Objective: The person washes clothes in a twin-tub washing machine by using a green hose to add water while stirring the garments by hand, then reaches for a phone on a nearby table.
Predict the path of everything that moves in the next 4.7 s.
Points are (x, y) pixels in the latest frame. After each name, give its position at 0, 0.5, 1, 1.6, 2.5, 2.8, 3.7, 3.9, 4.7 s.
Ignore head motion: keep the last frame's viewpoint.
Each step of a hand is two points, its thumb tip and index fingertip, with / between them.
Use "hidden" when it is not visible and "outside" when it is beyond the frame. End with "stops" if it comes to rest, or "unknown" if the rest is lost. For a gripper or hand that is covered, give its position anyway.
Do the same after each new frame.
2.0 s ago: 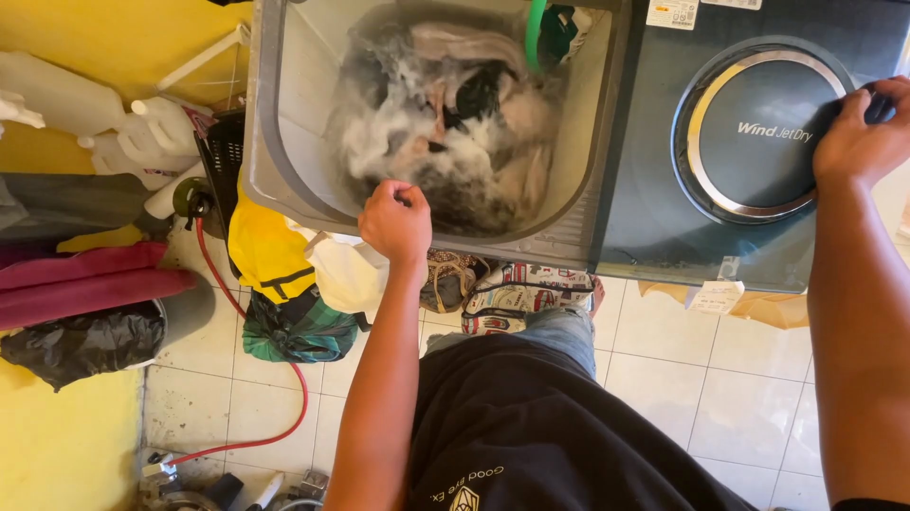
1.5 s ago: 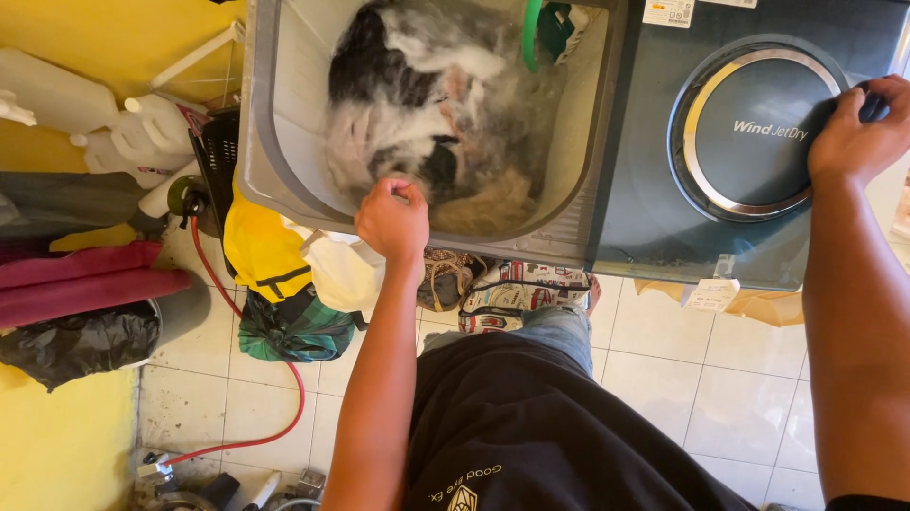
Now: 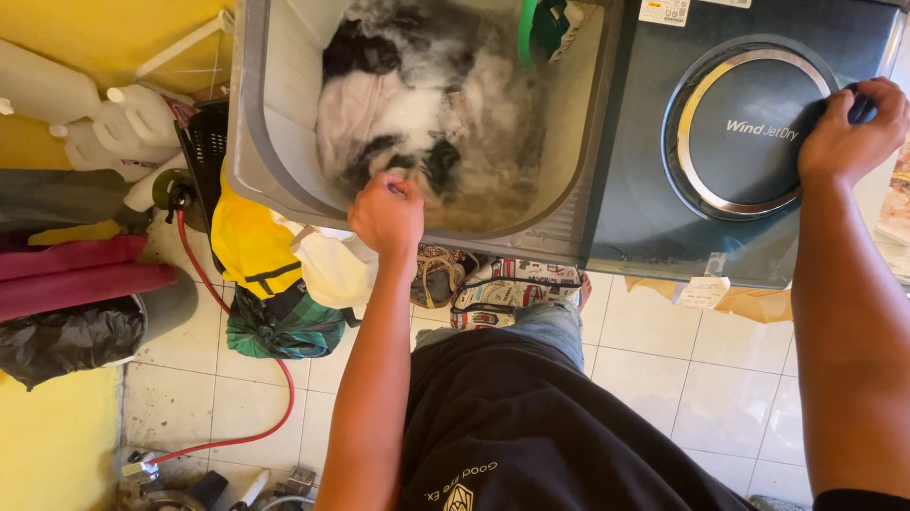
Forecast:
green water hose: (525, 26) (525, 26) (525, 26) (525, 26) (525, 26) (525, 26) (525, 26) (525, 26) outside
left hand: (399, 186)/(404, 186) (399, 185)/(404, 188) (399, 184)/(404, 188) (397, 186)/(403, 186) (403, 185)/(405, 187) (402, 183)/(404, 187) (399, 184)/(401, 183) (399, 184)/(404, 189) (408, 176)/(415, 170)
right hand: (851, 97)/(858, 89) (851, 98)/(860, 89) (853, 96)/(859, 89) (851, 98)/(858, 91) (853, 100)/(861, 89) (851, 97)/(860, 86) (854, 98)/(862, 89) (829, 54)/(842, 51) (497, 2)/(484, 32)

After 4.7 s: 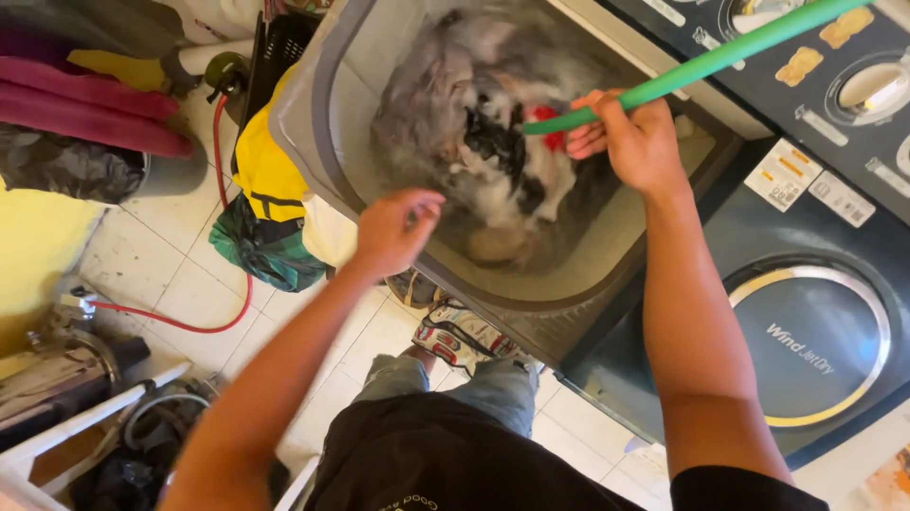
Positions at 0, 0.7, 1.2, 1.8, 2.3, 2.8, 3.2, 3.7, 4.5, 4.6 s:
green water hose: (690, 71) (597, 161) (576, 169) (554, 177) (603, 120) (642, 122) (646, 116) (630, 122) (615, 132) (620, 129)
left hand: (431, 207)/(442, 202) (390, 166)/(369, 170) (386, 155)/(362, 166) (387, 158)/(369, 168) (382, 155)/(364, 169) stops
right hand: (600, 96)/(574, 114) (581, 121)/(567, 128) unknown

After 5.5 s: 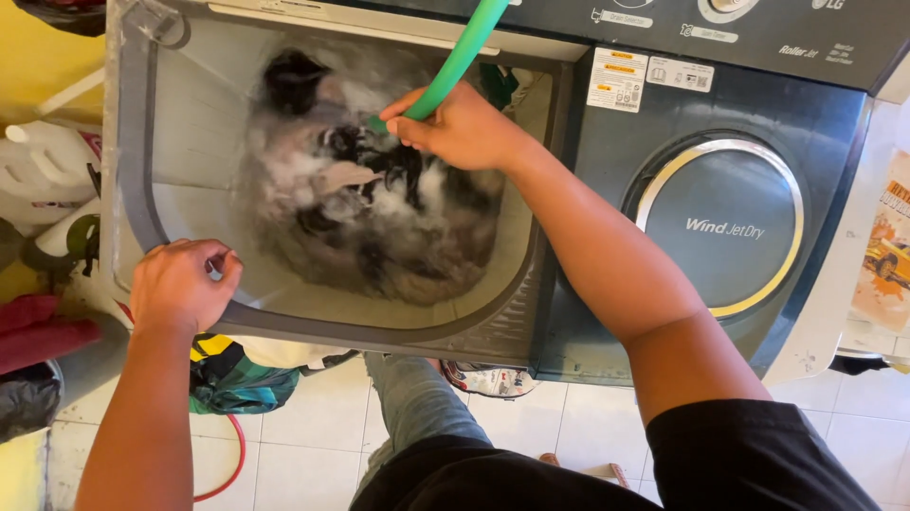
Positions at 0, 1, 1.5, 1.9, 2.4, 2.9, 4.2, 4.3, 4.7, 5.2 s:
green water hose: (462, 57) (442, 81) (434, 89) (437, 97) (444, 90) (441, 108) (481, 47) (429, 100) (497, 8) (474, 41)
left hand: (229, 257)/(226, 271) (229, 256)/(226, 270) (229, 256)/(226, 270) (231, 255)/(226, 269) (231, 256)/(228, 267) (232, 255)/(227, 270) (238, 261)/(230, 270) (238, 265)/(232, 278) (229, 253)/(228, 265) (234, 236)/(230, 247)
right hand: (393, 124)/(384, 119) (394, 122)/(393, 120) (394, 128)/(393, 126) (395, 143)/(393, 147) (413, 117)/(431, 139) (409, 153)/(411, 163) (401, 125)/(393, 117) (406, 131)/(398, 128) (410, 135)/(398, 141) (414, 89)/(412, 87)

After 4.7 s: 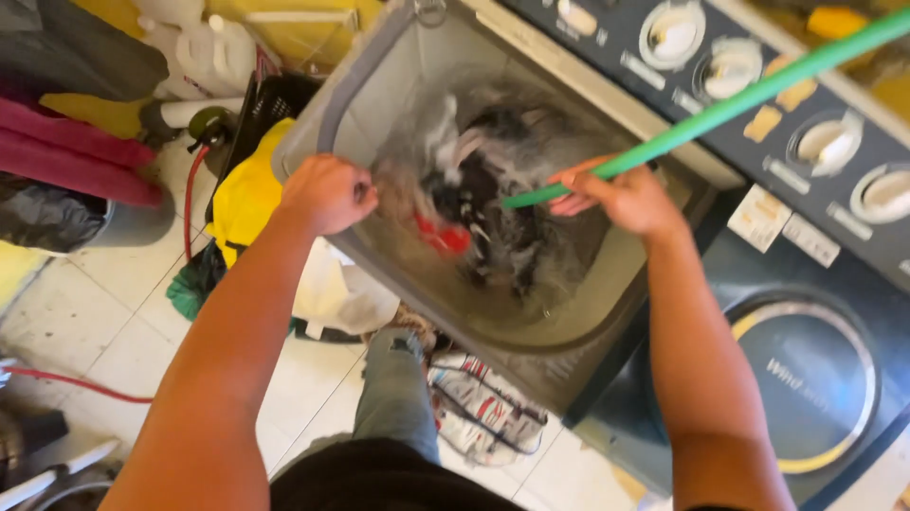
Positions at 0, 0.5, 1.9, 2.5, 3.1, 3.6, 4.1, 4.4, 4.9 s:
green water hose: (697, 125) (654, 140) (653, 138) (640, 157) (693, 127) (665, 149) (656, 150) (672, 135) (685, 131)
right hand: (573, 179)/(556, 179) (589, 149)/(585, 147) (568, 161)/(564, 156) (584, 179)/(573, 185) (571, 178)/(560, 179) (575, 173)/(560, 171) (562, 186)/(551, 179) (570, 180)/(566, 173) (567, 184)/(564, 178)

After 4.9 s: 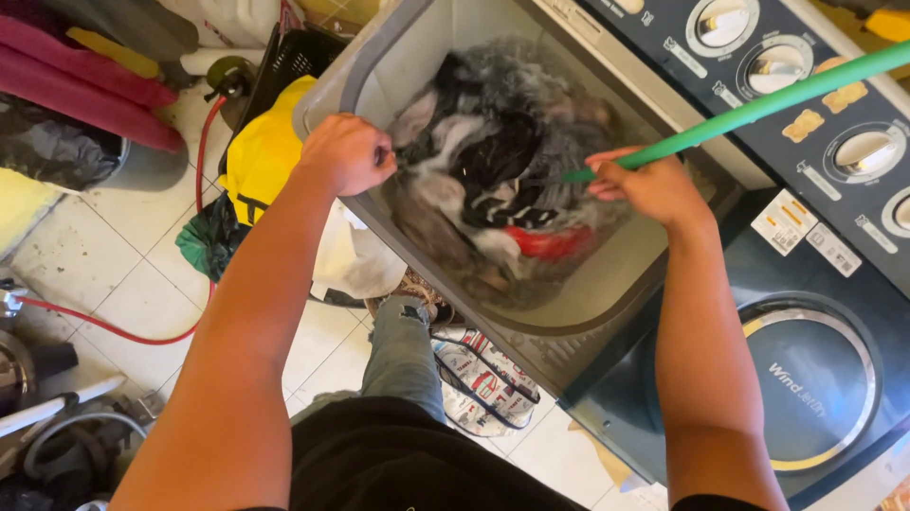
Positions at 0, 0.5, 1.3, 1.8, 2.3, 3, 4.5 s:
green water hose: (728, 121) (728, 119) (779, 83) (713, 95) (717, 123) (675, 147) (674, 152)
left hand: (393, 161)/(376, 165) (394, 162)/(379, 164) (365, 150)/(359, 154) (372, 162)/(365, 155) (389, 165)/(376, 164) (393, 160)/(374, 177) (386, 158)/(370, 172)
right hand: (595, 166)/(593, 159) (592, 166)/(586, 157) (582, 155)/(562, 157) (566, 149)/(550, 148) (601, 166)/(593, 171) (597, 150)/(593, 147) (596, 172)/(586, 183)

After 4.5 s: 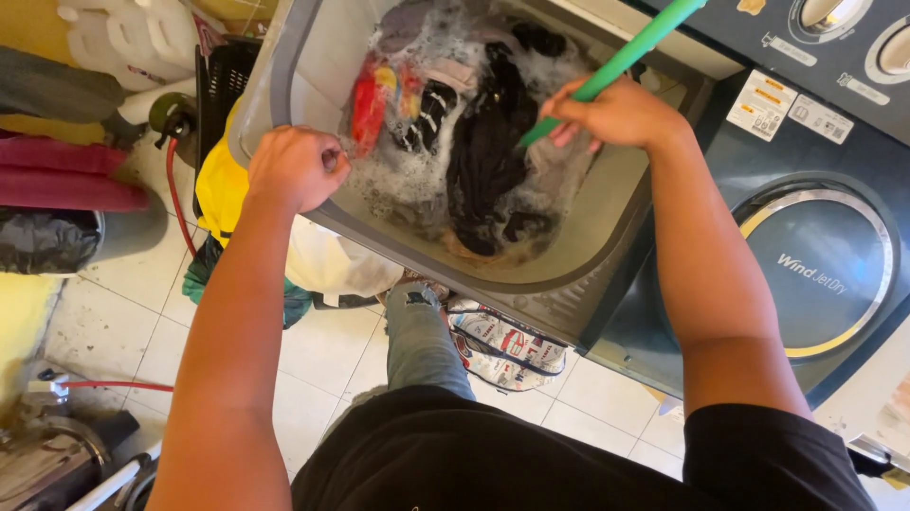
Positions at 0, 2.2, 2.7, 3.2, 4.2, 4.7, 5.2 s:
green water hose: (623, 61) (636, 40) stops
left hand: (338, 155)/(328, 173) (345, 153)/(336, 157) (347, 154)/(337, 158) (346, 154)/(337, 158) (346, 153)/(336, 162) (341, 160)/(328, 169) (340, 156)/(328, 171)

